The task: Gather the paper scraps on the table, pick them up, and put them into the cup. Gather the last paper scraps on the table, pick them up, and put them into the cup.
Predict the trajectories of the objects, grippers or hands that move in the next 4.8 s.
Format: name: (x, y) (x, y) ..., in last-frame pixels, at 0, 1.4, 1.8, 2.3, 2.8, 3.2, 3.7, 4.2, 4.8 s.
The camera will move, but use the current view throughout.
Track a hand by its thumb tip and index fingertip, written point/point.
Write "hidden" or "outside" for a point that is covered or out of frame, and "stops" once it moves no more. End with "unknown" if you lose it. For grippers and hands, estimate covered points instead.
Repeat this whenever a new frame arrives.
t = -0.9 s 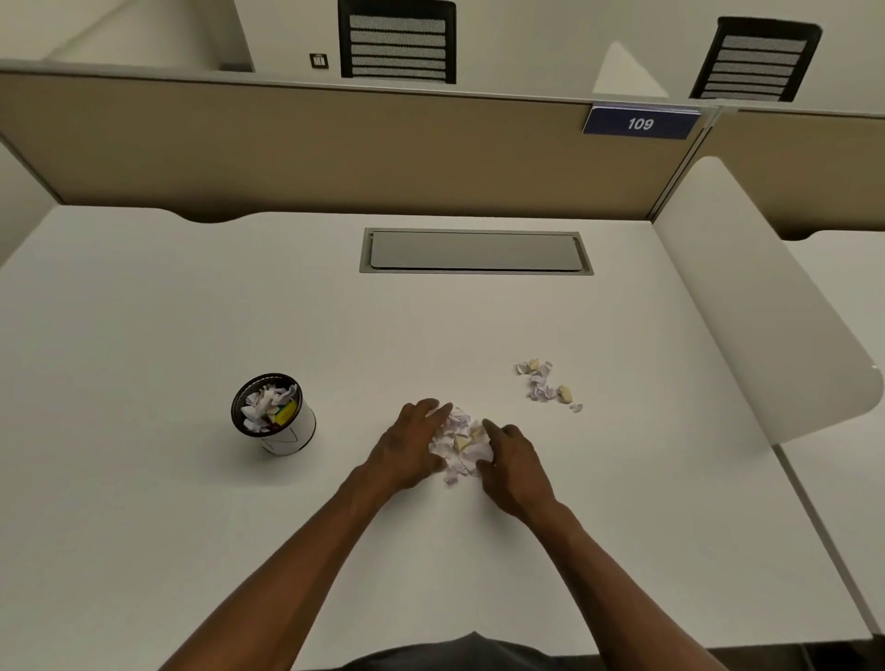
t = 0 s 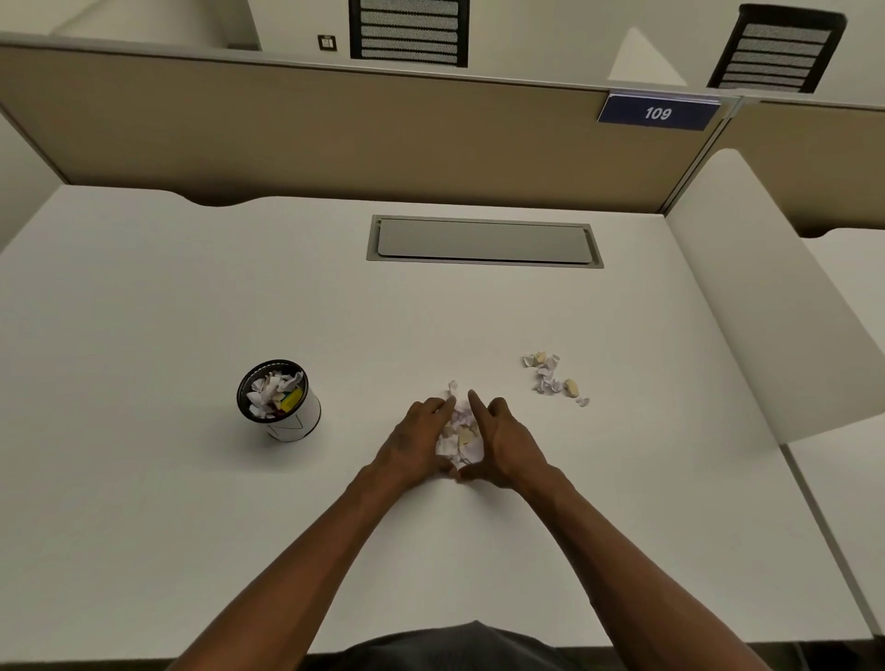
larger bunch of crumpled paper scraps: (459, 437) (267, 379) (267, 385) (270, 388) stops
left hand: (460, 467)/(452, 394) (260, 389)/(260, 393) (260, 407)/(248, 377) (285, 426)/(263, 378) (292, 429)/(267, 381) (392, 459)/(379, 412) (454, 450)/(444, 405) (465, 479)/(452, 425) (414, 463)/(408, 421)
right hand: (455, 478)/(475, 390) (276, 397)/(278, 372) (283, 395)/(271, 351) (288, 416)/(273, 376) (304, 409)/(295, 371) (465, 426)/(457, 388) (531, 445)/(516, 420) (482, 473)/(466, 451) (536, 422)/(523, 398)

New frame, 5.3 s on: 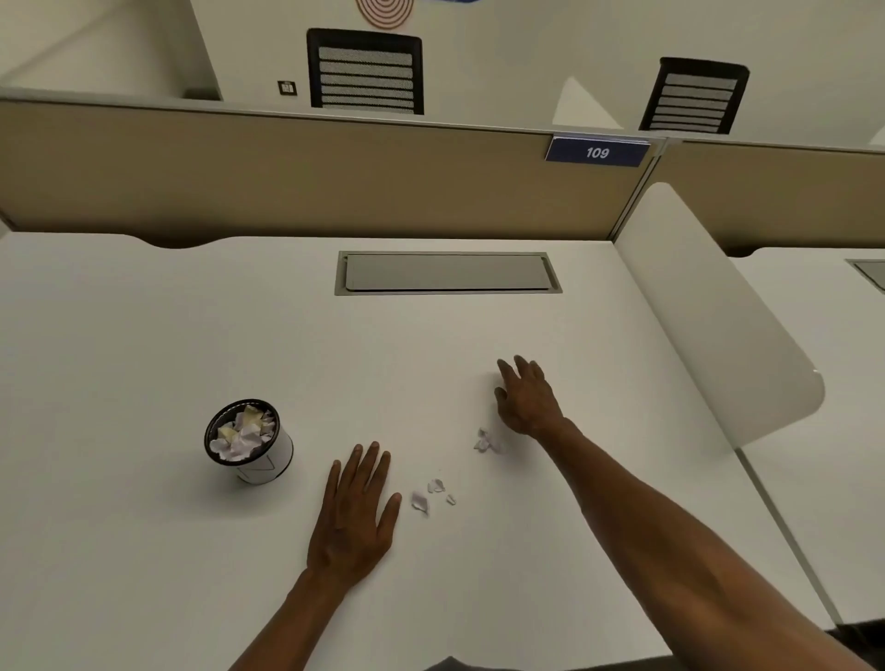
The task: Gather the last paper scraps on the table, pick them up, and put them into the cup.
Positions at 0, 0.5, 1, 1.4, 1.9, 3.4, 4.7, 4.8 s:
smaller bunch of white and yellow paper scraps: (485, 441) (486, 438) (485, 442) (484, 457) (479, 465) (447, 489) (308, 400) (277, 402)
left hand: (392, 495)/(383, 452) (391, 495)/(383, 452) (391, 495)/(383, 452) (392, 495)/(383, 453) (392, 492)/(383, 452) (444, 511)/(438, 462) (307, 409)/(303, 386) (277, 410)/(268, 388)
right hand: (503, 389)/(506, 362) (501, 428)/(493, 409) (519, 452)/(495, 433) (564, 444)/(552, 413) (520, 469)/(512, 434) (453, 509)/(449, 469) (318, 421)/(313, 404) (287, 421)/(282, 404)

